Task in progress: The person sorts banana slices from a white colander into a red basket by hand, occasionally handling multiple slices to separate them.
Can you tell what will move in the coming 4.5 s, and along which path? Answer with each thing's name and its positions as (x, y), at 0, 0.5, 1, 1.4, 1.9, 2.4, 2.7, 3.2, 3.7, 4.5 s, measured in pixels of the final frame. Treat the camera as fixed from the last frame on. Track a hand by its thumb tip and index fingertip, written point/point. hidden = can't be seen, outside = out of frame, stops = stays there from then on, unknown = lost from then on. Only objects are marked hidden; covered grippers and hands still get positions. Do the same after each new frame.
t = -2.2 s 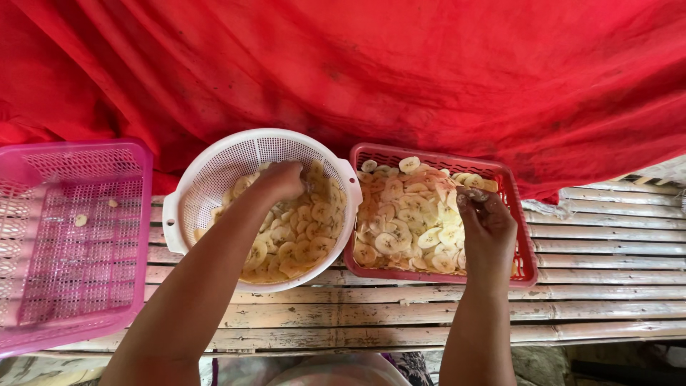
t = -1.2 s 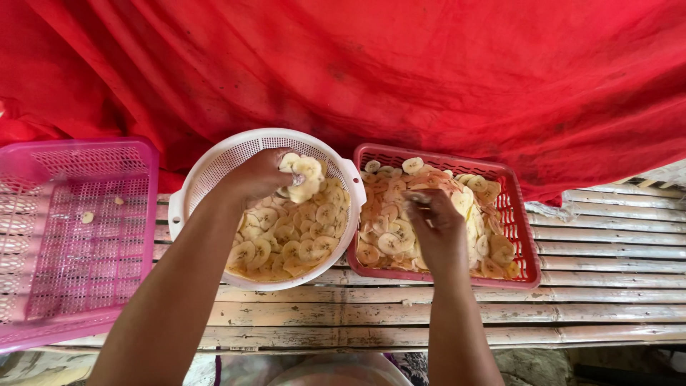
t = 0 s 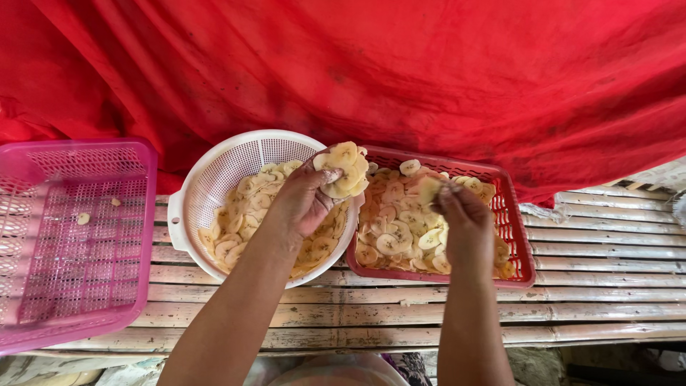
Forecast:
handful of banana slices: (344, 169) (367, 174) (372, 180) (379, 186) (383, 186) (382, 188) (384, 193) (384, 201) (383, 199) (381, 194)
banana slice: (430, 191) (503, 184) hidden hidden hidden hidden hidden hidden hidden hidden
left hand: (335, 168)/(342, 152) (359, 171)/(367, 157) (362, 185)/(373, 157) (371, 202)/(376, 157) (380, 197)/(380, 163) (379, 197)/(380, 164) (380, 201)/(387, 171) (384, 212)/(388, 180) (381, 207)/(388, 179) (379, 195)/(382, 172)
right hand: (443, 195)/(440, 187) (513, 203)/(516, 186) (510, 198)/(510, 188) (439, 199)/(446, 184) (403, 200)/(403, 189) (432, 194)/(429, 188) (494, 196)/(502, 182) (401, 197)/(407, 183) (485, 180)/(487, 171) (411, 207)/(419, 199)

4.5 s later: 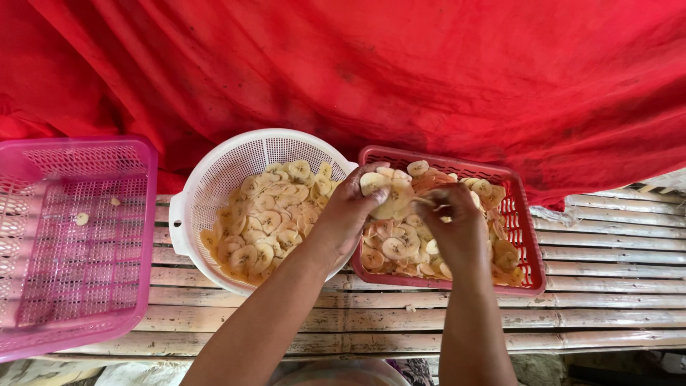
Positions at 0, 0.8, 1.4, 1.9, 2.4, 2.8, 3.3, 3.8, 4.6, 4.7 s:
handful of banana slices: (387, 192) (380, 180) (385, 189) (400, 202) (393, 198) (385, 192) (383, 192) (381, 189) (380, 195) (385, 197)
left hand: (385, 193)/(388, 169) (361, 186)/(378, 158) (383, 198)/(379, 158) (403, 230)/(394, 168) (384, 202)/(387, 166) (371, 185)/(375, 164) (377, 197)/(372, 163) (384, 201)/(373, 164) (376, 197)/(380, 170) (378, 193)/(385, 171)
right hand: (417, 205)/(426, 197) (370, 207)/(390, 186) (486, 177)/(487, 169) (399, 197)/(402, 185) (484, 183)/(508, 170) (388, 207)/(394, 189) (401, 198)/(396, 186) (399, 200)/(399, 185) (476, 173)/(484, 164) (461, 180)/(467, 169)

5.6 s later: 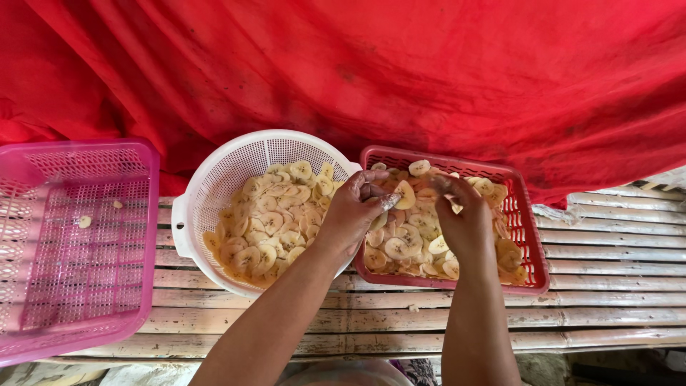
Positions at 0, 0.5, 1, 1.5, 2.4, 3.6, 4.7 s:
handful of banana slices: (398, 199) (385, 203) (413, 210) (420, 211) hidden hidden hidden
handful of banana slices: hidden hidden hidden hidden hidden (299, 178) (356, 199)
left hand: (393, 200)/(386, 178) (380, 209)/(382, 157) (400, 217)/(392, 167) (402, 218)/(399, 172) (367, 168)/(374, 143) (294, 181)/(305, 173) (345, 191)/(354, 175)
right hand: (440, 197)/(438, 175) (469, 188)/(486, 164) (416, 210)/(420, 196) (432, 207)/(431, 194) (522, 192)/(528, 187) (414, 199)/(413, 189) (443, 182)/(432, 182)

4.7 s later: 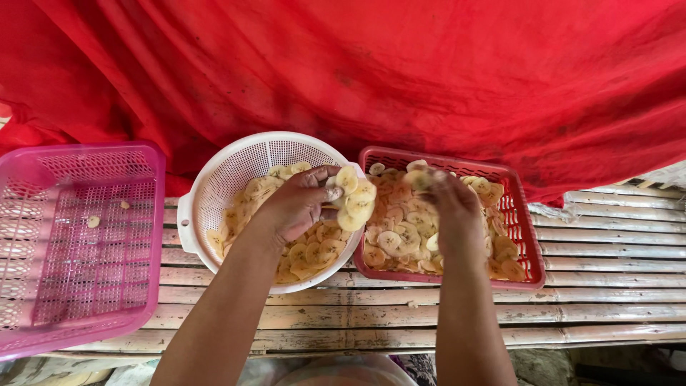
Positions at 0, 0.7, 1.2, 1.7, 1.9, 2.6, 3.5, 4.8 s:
handful of banana slices: (353, 197) (375, 207) (377, 207) (368, 200) (371, 207) (372, 214) (369, 178) (379, 198)
left hand: (342, 189)/(351, 174) (360, 200)/(372, 188) (373, 204)/(378, 184) (363, 201)/(360, 167) (368, 210)/(365, 170) (375, 224)/(367, 153) (350, 178)/(361, 173) (371, 206)/(373, 194)
right hand: (439, 181)/(428, 180) (380, 191)/(382, 175) (403, 166)/(404, 158) (401, 204)/(402, 186) (396, 201)/(394, 184) (388, 205)/(393, 185) (394, 177)/(391, 162) (384, 208)/(387, 185)

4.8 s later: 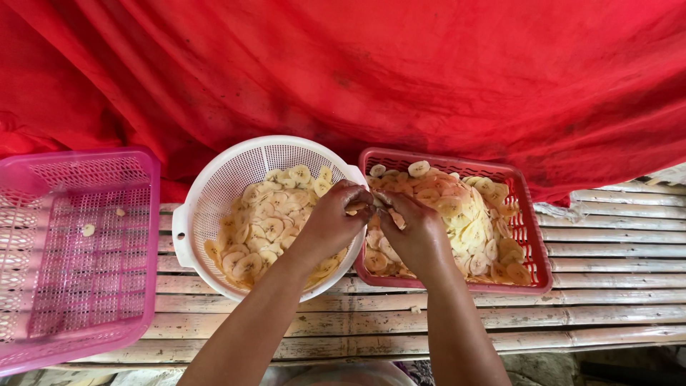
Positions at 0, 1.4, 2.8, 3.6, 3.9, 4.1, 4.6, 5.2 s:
handful of banana slices: (377, 203) (420, 190) (382, 193) (382, 195) (383, 201) (412, 207) (406, 200) hidden
left hand: (370, 212)/(371, 199) (431, 195)/(433, 184) (374, 198)/(378, 164) (375, 198)/(378, 170) (382, 197)/(387, 168) (408, 206)/(416, 172) (401, 184)/(411, 166) (361, 180)/(367, 172)
right hand: (383, 213)/(385, 190) (468, 202)/(468, 191) (400, 179)/(405, 172) (460, 180)/(461, 176) (519, 177)/(524, 172) (492, 193)/(487, 180) (516, 198)/(511, 194) (482, 206)/(492, 192)

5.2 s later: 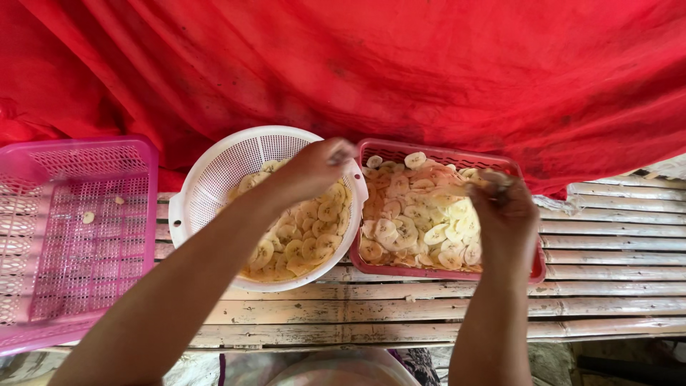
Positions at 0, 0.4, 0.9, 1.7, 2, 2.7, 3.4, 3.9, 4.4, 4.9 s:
handful of banana slices: hidden hidden (310, 215) (279, 186) (294, 184) (304, 180) (316, 183) (311, 184) (306, 186) (332, 206)
banana slice: hidden hidden hidden hidden hidden hidden hidden (359, 164) (374, 165) hidden
left hand: (350, 165)/(356, 158) (317, 222)/(305, 198) (313, 236)/(301, 206) (269, 185)/(273, 172) (287, 175)/(292, 163) (298, 184)/(300, 152) (317, 197)/(320, 166) (306, 188)/(308, 156) (305, 186)/(309, 156) (331, 211)/(344, 186)
right hand: (471, 191)/(482, 177) (508, 192)/(517, 180) (498, 197)/(503, 186) (374, 196)/(370, 189) (311, 210)/(313, 184) (419, 180)/(419, 161) (346, 171)/(346, 161) (354, 176)/(352, 167) (385, 172)/(382, 157) (364, 174)/(356, 162)

